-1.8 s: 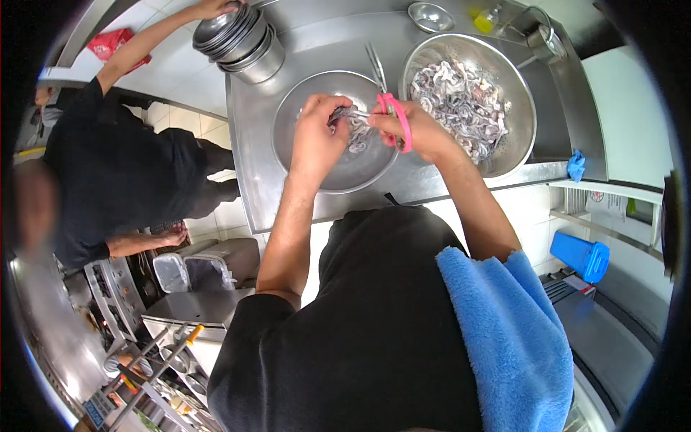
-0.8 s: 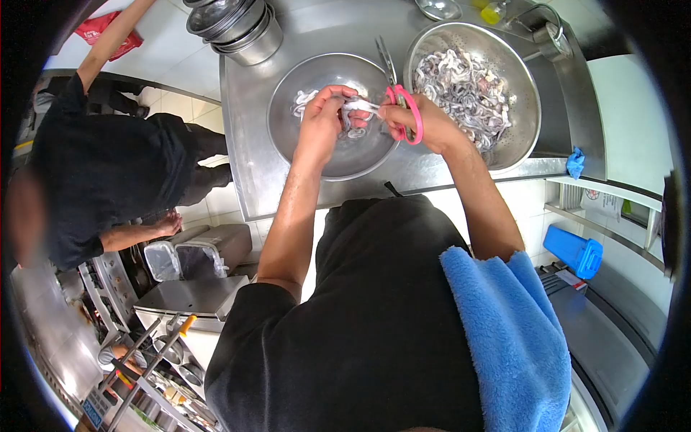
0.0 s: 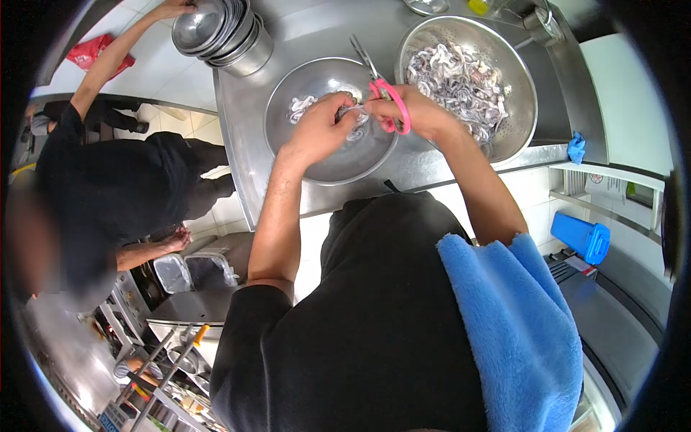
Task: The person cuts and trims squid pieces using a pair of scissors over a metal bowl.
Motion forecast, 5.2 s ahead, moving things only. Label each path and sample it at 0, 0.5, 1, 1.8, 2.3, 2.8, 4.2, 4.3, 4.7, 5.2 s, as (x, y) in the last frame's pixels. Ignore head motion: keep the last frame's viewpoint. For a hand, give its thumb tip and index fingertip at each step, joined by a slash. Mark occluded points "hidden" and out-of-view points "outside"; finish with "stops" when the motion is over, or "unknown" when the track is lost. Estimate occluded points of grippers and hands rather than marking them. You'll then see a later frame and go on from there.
pink-handled kitchen scissors: (378, 83) (399, 115) (387, 110) (369, 112) (374, 114) (385, 120) (343, 106) (342, 106) (351, 95) (362, 80)
raw squid piece: (354, 109) (340, 83) (354, 84) (343, 93) (354, 92) (362, 100) (336, 120) (333, 119) (332, 121) (347, 105)
left hand: (357, 115)/(351, 109) (352, 81)/(343, 76) (353, 89)/(352, 90) (345, 107)/(355, 88) (357, 99)/(358, 115) (367, 109)/(356, 126) (335, 128)/(342, 103) (335, 129)/(344, 106) (321, 129)/(318, 122) (343, 113)/(340, 93)
right hand: (368, 107)/(372, 114) (390, 127)/(379, 146) (411, 110)/(363, 147) (379, 113)/(356, 146) (395, 110)/(366, 152) (415, 110)/(374, 158) (343, 130)/(341, 119) (343, 127)/(340, 117) (350, 119)/(351, 111) (354, 105)/(356, 105)

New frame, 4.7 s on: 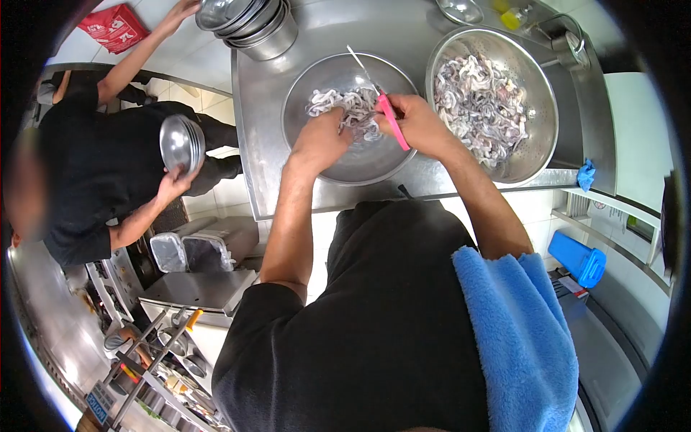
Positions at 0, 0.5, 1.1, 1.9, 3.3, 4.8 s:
pink-handled kitchen scissors: (381, 97) (396, 85) (390, 116) (382, 119) (380, 130) (458, 128)
raw squid piece: (357, 121) (378, 109) (348, 86) (358, 95) (361, 122) hidden
left hand: (344, 128)/(342, 120) (373, 117)/(372, 95) (347, 83)/(342, 80) (362, 89)/(359, 91) (359, 123)/(357, 116) (354, 119)/(352, 105)
right hand: (378, 123)/(378, 114) (386, 110)/(385, 109) (381, 120)/(381, 149) (370, 124)/(381, 153) (366, 143)/(397, 158) (447, 127)/(454, 165)

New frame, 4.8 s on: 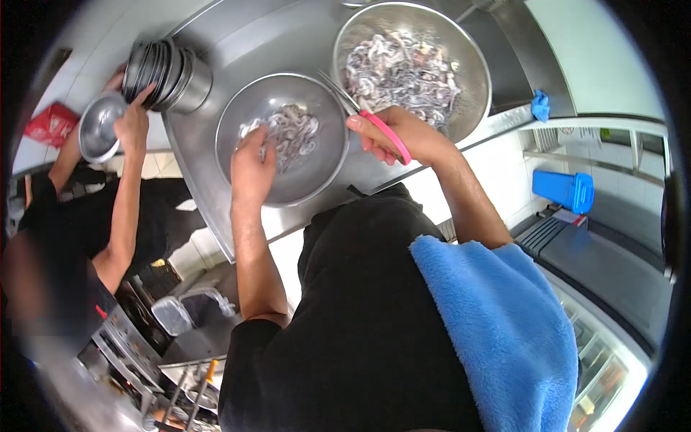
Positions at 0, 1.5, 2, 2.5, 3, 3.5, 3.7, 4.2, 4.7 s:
pink-handled kitchen scissors: (363, 113) (448, 127) (351, 144) (333, 141) (322, 141) (322, 150) (324, 153) (316, 155) (339, 134)
raw squid piece: hidden (399, 43) (308, 89) (305, 116) (304, 127) (296, 137) (290, 140) (290, 144) hidden
left hand: (273, 142)/(268, 130) (400, 48)/(394, 39) (313, 93)/(304, 89) (298, 114)/(300, 111) (298, 130)/(299, 132) (293, 139)/(294, 141) (290, 143)/(293, 148) (292, 152)/(293, 152) (272, 141)/(267, 125)
right hand: (348, 118)/(375, 150) (450, 129)/(431, 160) (342, 154)/(358, 178) (318, 155)/(344, 173) (308, 161)/(345, 162) (309, 169)/(348, 166) (312, 171)/(344, 162) (303, 175)/(341, 170) (332, 130)/(353, 175)

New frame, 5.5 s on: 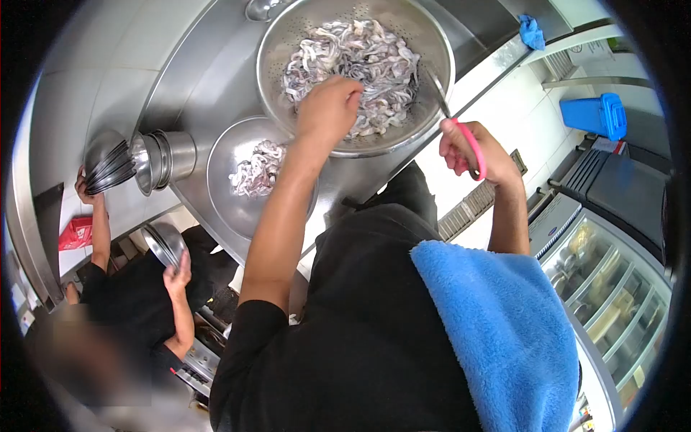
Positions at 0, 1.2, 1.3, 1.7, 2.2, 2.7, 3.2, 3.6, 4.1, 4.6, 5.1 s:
pink-handled kitchen scissors: (450, 118) (450, 126) (448, 125) (442, 124) (383, 135) (333, 116) (254, 180) (233, 197) (244, 199) (266, 179) (267, 208)
raw squid piece: hidden hidden hidden (335, 93) (331, 83) (292, 115) (238, 166) (227, 181) (243, 181) (247, 191) (224, 197)
left hand: (357, 97)/(357, 87) (319, 98)/(316, 88) (322, 99)/(322, 87) (336, 100)/(330, 92) (329, 92)/(325, 85) (286, 132)/(282, 120) (256, 180)/(224, 140) (240, 195)/(248, 186) (251, 198)/(261, 195) (250, 198)/(241, 187) (232, 202)/(215, 187)
right hand: (443, 119)/(448, 155) (440, 128)/(446, 160) (438, 127)/(444, 158) (432, 126)/(438, 159) (383, 132)/(382, 177) (333, 112)/(333, 162) (245, 201)/(284, 215) (224, 202)/(267, 226) (238, 187)/(276, 223) (258, 176)/(295, 203) (261, 212)/(300, 232)

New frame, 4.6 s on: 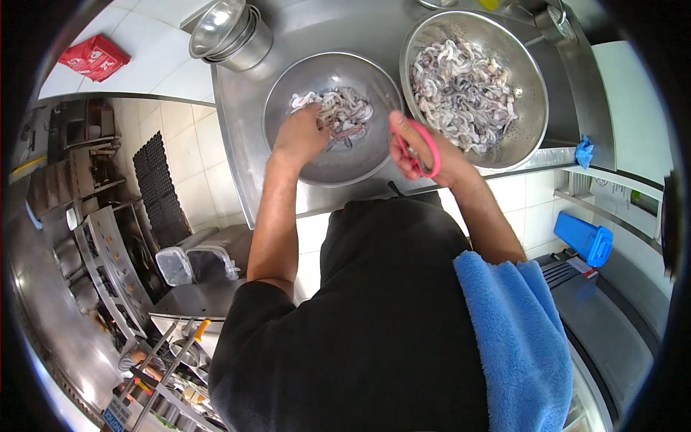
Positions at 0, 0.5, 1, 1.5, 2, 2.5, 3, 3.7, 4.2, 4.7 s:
pink-handled kitchen scissors: (397, 119) (373, 144) (382, 136) (384, 139) (386, 143) (391, 132) (395, 139) (408, 153) (406, 150) (446, 141)
raw squid piece: (326, 118) (330, 103) (345, 106) (346, 101) (348, 104) (361, 120) (371, 119) (381, 128) (385, 138) hidden
left hand: (325, 126)/(320, 110) (336, 114)/(328, 87) (352, 110)/(338, 89) (355, 100)/(351, 92) (342, 97)/(341, 90) (353, 111)/(357, 103) (371, 134)/(381, 124) (387, 139)/(378, 143) (386, 147)/(377, 142) (341, 124)/(338, 118)
right hand: (397, 111)/(401, 158) (371, 144)/(382, 187) (375, 141)/(385, 178) (387, 136)/(385, 184) (386, 145)/(389, 189) (393, 132)/(389, 179) (399, 141)/(393, 186) (398, 167)/(410, 192) (392, 166)/(411, 186) (434, 153)/(449, 187)

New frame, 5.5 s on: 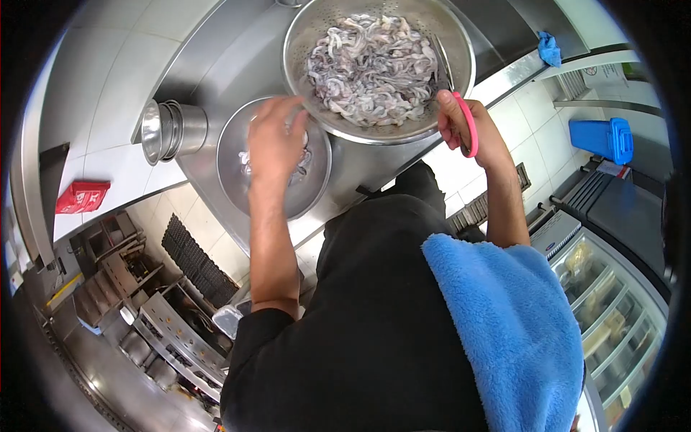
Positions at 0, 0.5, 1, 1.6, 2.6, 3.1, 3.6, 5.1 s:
pink-handled kitchen scissors: (453, 93) (485, 106) (487, 114) (391, 125) (285, 163) (282, 166) (303, 174) (303, 184)
raw squid piece: hidden hidden (413, 87) (366, 68) (278, 135) (263, 157) (251, 170) (266, 157)
left hand: (304, 115)/(300, 101) (409, 98)/(415, 96) (413, 94)/(411, 84) (367, 78)/(367, 76) (291, 153)/(301, 138) (261, 179)/(262, 168) (252, 174)/(247, 164) (265, 154)/(261, 159)
right hand: (442, 88)/(446, 132) (477, 99)/(471, 137) (477, 110)/(474, 148) (397, 122)/(373, 168) (279, 162)/(305, 205) (279, 161)/(310, 201) (294, 175)/(326, 204) (288, 195)/(327, 214)

